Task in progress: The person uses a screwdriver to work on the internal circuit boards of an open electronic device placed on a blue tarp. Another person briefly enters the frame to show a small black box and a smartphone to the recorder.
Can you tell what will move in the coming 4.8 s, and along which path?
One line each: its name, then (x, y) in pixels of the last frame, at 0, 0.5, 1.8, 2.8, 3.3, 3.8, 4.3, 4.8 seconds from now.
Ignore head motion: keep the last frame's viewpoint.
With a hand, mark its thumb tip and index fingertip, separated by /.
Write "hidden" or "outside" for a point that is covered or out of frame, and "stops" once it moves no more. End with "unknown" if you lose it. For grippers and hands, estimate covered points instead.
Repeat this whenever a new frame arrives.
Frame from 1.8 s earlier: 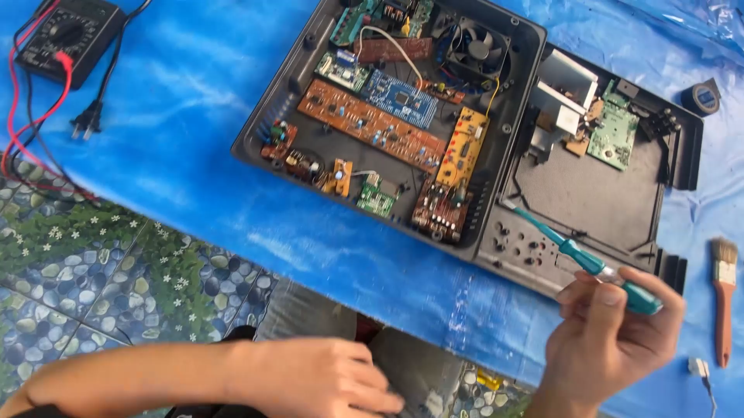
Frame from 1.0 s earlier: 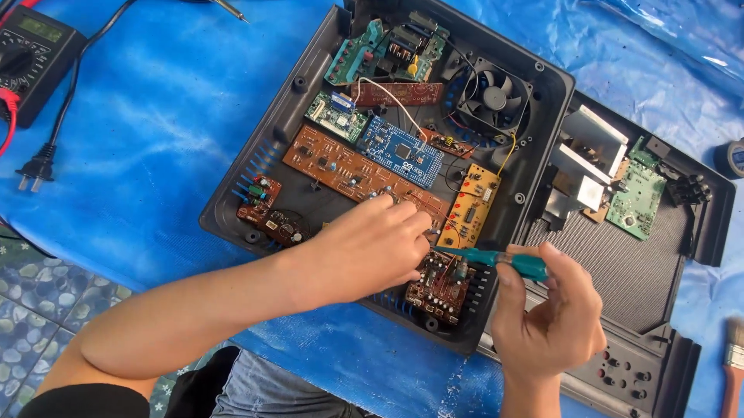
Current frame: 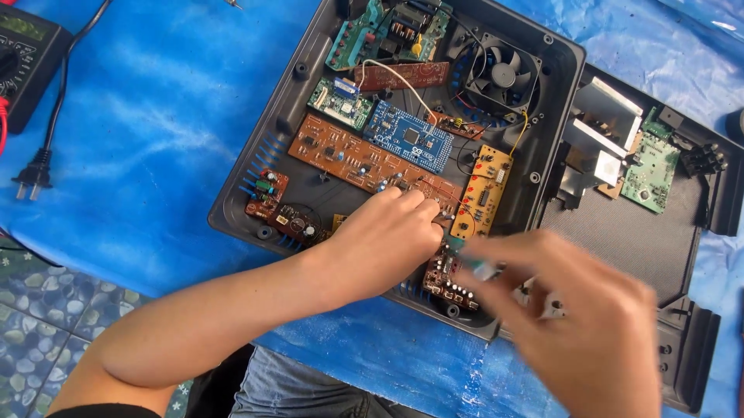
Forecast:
teal screwdriver: (468, 258) (484, 238) (495, 228) (491, 237) (466, 233) (491, 249) (454, 274) (436, 277)
left hand: (408, 230)/(412, 249) (416, 231)/(414, 246) (427, 257)/(413, 243) (424, 254)/(406, 239) (408, 223)/(400, 243) (392, 246)/(392, 241) stops
right hand: (461, 279)/(464, 256) (489, 256)/(476, 214) (501, 226)/(501, 208) (466, 234)/(501, 237) (457, 245)/(462, 207) (506, 246)/(502, 228) (456, 279)/(460, 254) (429, 286)/(448, 252)

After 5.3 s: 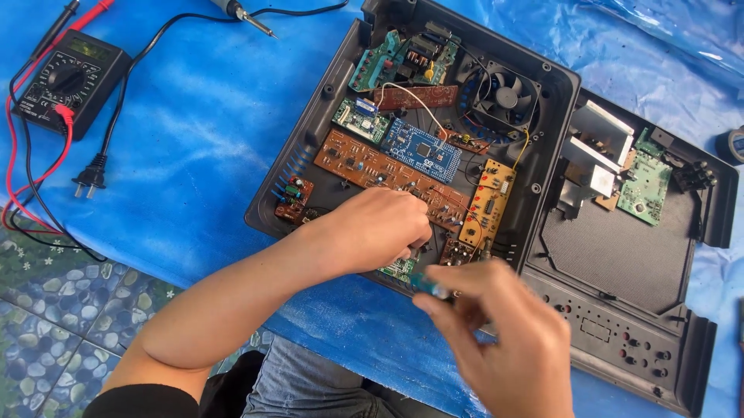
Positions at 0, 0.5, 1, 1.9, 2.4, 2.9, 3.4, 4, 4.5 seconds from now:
teal screwdriver: (428, 286) (421, 290) (432, 290) (439, 280) (430, 280) (436, 277) (447, 275) (454, 278) (436, 284)
right hand: (419, 300)/(432, 280) (421, 308)/(404, 275) (427, 306)/(420, 279) (458, 278)/(455, 259) (443, 276)/(455, 282) (424, 293)/(462, 287) (445, 282)/(487, 282) (428, 282)/(471, 272) (420, 297)/(472, 304)

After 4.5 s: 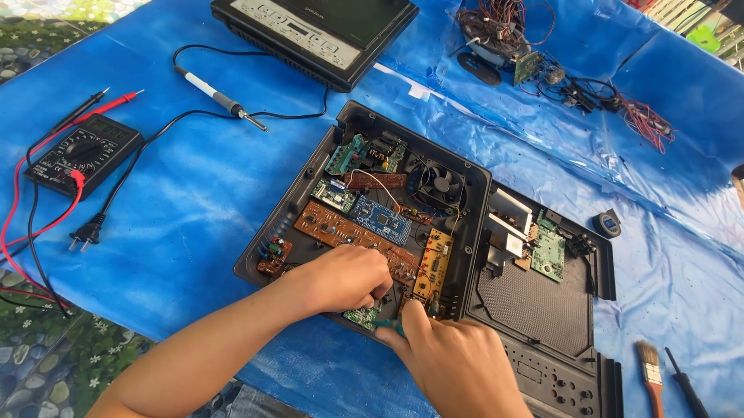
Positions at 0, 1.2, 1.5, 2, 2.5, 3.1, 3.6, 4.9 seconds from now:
right hand: (381, 339)/(423, 341) (392, 342)/(400, 331) (388, 351)/(399, 336) (394, 340)/(414, 332) (393, 342)/(405, 329) (388, 343)/(412, 334) (393, 332)/(411, 331) (374, 325)/(372, 312)

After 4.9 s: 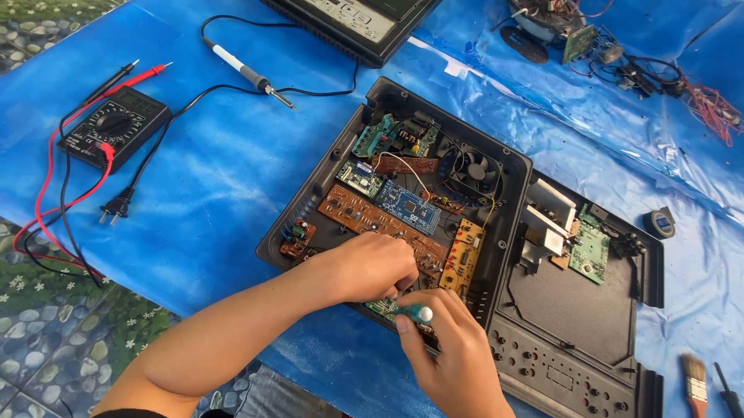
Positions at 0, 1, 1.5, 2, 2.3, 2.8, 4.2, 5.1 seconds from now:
teal screwdriver: (412, 311) (419, 308) (424, 314) (426, 320) (425, 322) (423, 327) (432, 321) (430, 314)
left hand: (385, 284)/(380, 289) (386, 289)/(388, 290) (384, 286)/(383, 290) (384, 283)/(380, 289) (382, 282)/(385, 293) (386, 288)/(386, 294) (389, 297)/(393, 291) (389, 301)/(394, 293)
right hand: (399, 318)/(398, 304) (423, 322)/(426, 305) (417, 332)/(445, 307) (414, 338)/(450, 322) (421, 346)/(436, 313) (413, 354)/(423, 321) (417, 334)/(435, 313) (426, 318)/(431, 305)

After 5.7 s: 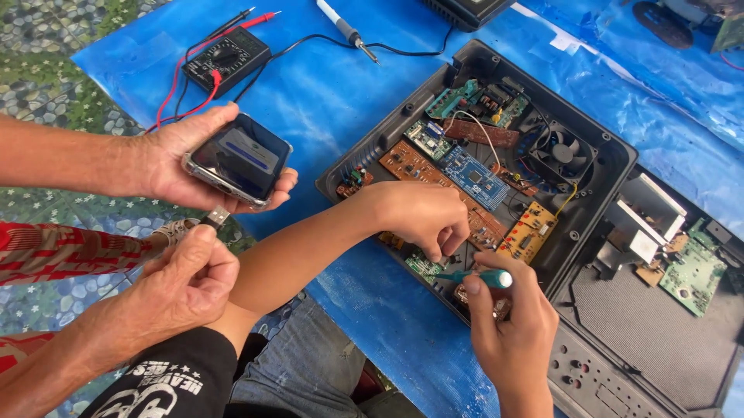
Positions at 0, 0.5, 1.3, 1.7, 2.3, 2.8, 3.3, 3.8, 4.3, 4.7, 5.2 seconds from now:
teal screwdriver: (477, 278) (463, 284) (469, 286) (463, 283) (465, 279) (464, 279) (467, 280) (467, 278) (466, 280) (470, 283) (472, 284)
black USB cable: (214, 221) (214, 221) (214, 221) (214, 221) (214, 221) (214, 221) (214, 221) (47, 245) (129, 289) (132, 250) (123, 238)
left hand: (435, 261)/(440, 255) (436, 261)/(440, 256) (442, 262)/(448, 255) outside (242, 294)/(208, 279) (257, 289)/(223, 269) (186, 296)/(182, 281) (66, 256)/(98, 263) (223, 299)/(239, 288) (212, 228)/(219, 208) (175, 276)/(192, 259)
right hand: (472, 277)/(478, 262) (449, 289)/(472, 278) (454, 289)/(476, 281) (460, 285)/(465, 269) (464, 281)/(464, 264) (462, 284)/(462, 267) (467, 283)/(468, 264) (467, 283)/(467, 267) (466, 283)/(467, 265) (469, 285)/(469, 271) (471, 286)/(471, 272)

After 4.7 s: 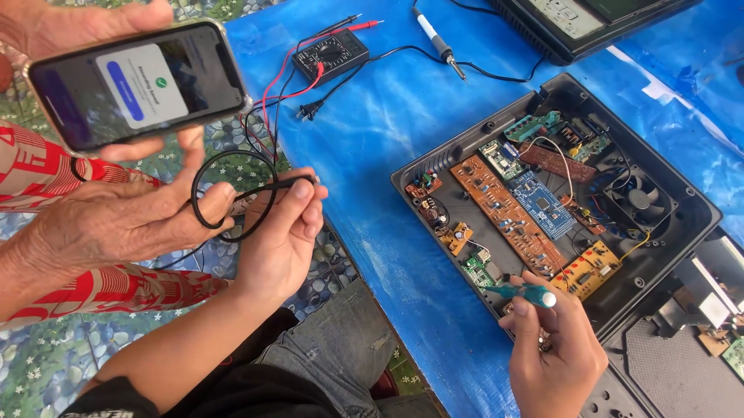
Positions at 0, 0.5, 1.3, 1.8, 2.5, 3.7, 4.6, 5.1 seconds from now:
teal screwdriver: (523, 294) (524, 296) (526, 296) (523, 295) (519, 280) (528, 274) stops
black USB cable: (238, 192) (241, 177) (200, 137) stops
left hand: (302, 188)/(310, 174) (280, 215)/(297, 204) (280, 152)/(262, 149) (344, 212)/(378, 216) (458, 254)/(468, 244) (460, 296)/(463, 276) (458, 294)/(463, 279) (456, 290)/(462, 280)
right hand: (522, 295)/(523, 283) (523, 296)/(525, 284) (526, 298)/(526, 281) (522, 296)/(524, 280) (523, 293)/(541, 262) (516, 282)/(543, 280) (543, 289)/(537, 252) (536, 286)/(534, 256)

